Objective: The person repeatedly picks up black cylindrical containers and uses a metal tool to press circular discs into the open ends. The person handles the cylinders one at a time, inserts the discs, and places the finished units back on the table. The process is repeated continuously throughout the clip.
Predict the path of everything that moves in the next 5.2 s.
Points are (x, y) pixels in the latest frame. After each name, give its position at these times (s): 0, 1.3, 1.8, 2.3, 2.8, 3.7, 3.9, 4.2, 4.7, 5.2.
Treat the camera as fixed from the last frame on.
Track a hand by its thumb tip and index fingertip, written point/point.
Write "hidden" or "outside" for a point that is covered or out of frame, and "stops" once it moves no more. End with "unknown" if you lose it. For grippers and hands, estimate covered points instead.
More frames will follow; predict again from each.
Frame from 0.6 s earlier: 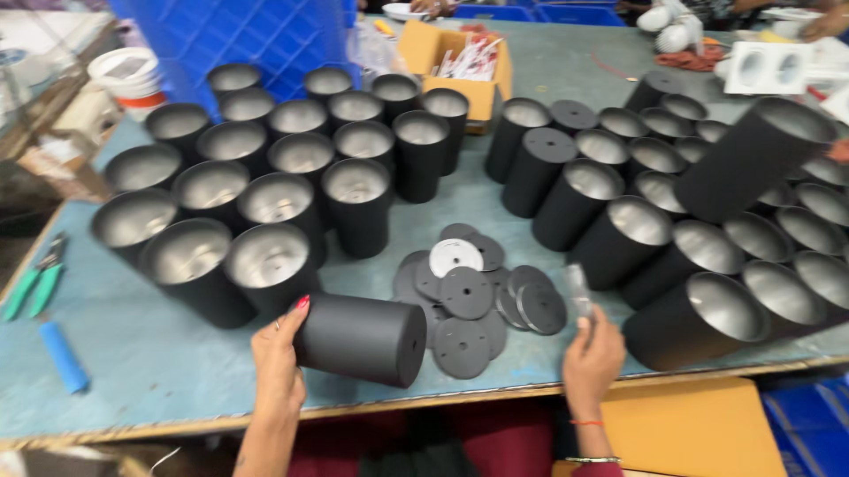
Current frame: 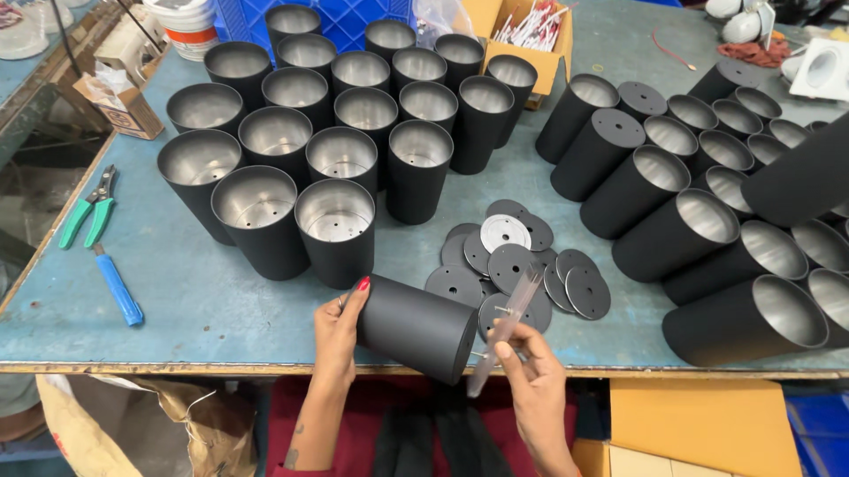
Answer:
black cylindrical container: (411, 329) (406, 336) (407, 337) (392, 320) (394, 316) (389, 312) (389, 303) (385, 303) (386, 305) (390, 308)
black circular disc: (464, 346) (468, 349) (469, 350) (448, 325) (452, 319) (450, 309) (457, 295) (459, 288) (536, 256) (566, 259)
flat metal bar tool: (504, 331) (476, 359) (476, 356) (459, 335) (464, 326) (468, 314) (478, 320) (486, 320) (557, 264) (591, 252)
left hand: (364, 287)/(376, 301) (349, 323)/(364, 320) (351, 328)/(365, 322) (329, 304)/(348, 304) (333, 306)/(349, 310) (329, 305)/(347, 308) (324, 307)/(340, 304) (321, 307)/(334, 297) (318, 309)/(336, 302) (326, 309)/(344, 306)
right hand: (502, 346)/(499, 325) (482, 351)/(478, 328) (477, 345)/(467, 321) (471, 346)/(463, 335) (462, 337)/(466, 295) (476, 343)/(458, 334) (473, 333)/(464, 302) (464, 317)/(476, 298) (542, 279)/(550, 258) (555, 271)/(576, 255)

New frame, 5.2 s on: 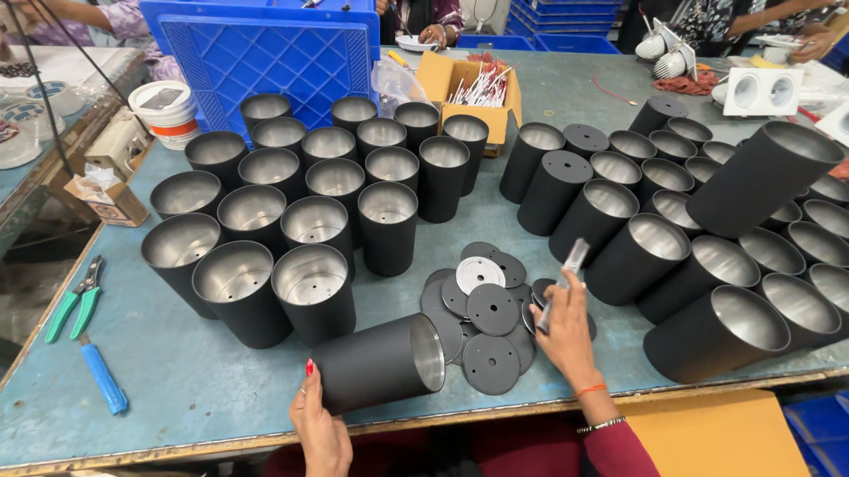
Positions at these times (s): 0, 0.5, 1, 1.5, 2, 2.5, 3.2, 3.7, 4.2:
black cylindrical container: (377, 363) (392, 355) (485, 187) (489, 174) stops
black circular disc: (545, 293) (565, 289) stops
flat metal bar tool: (561, 285) (598, 314) (601, 317) (592, 313) (591, 317) (592, 318) (595, 316) (586, 327) (456, 295)
black cylinder with disc cap: (553, 193) (553, 193) (553, 193) (553, 193) (553, 193) (554, 192) (558, 202) (386, 354) (393, 363)
left hand: (311, 371)/(329, 366) (335, 355)/(349, 348) (522, 205)/(501, 204) (519, 174)/(531, 149) (595, 177)/(594, 144) (578, 180)/(580, 153) (550, 229)/(584, 156) (412, 378)/(360, 265) (426, 404)/(345, 325)
right hand: (532, 307)/(548, 290) (563, 328)/(587, 321) (572, 326)/(590, 319) (587, 332)/(588, 303) (588, 323)/(595, 299) (585, 322)/(592, 301) (591, 329)/(596, 299) (589, 338)/(597, 306) (457, 318)/(451, 275)

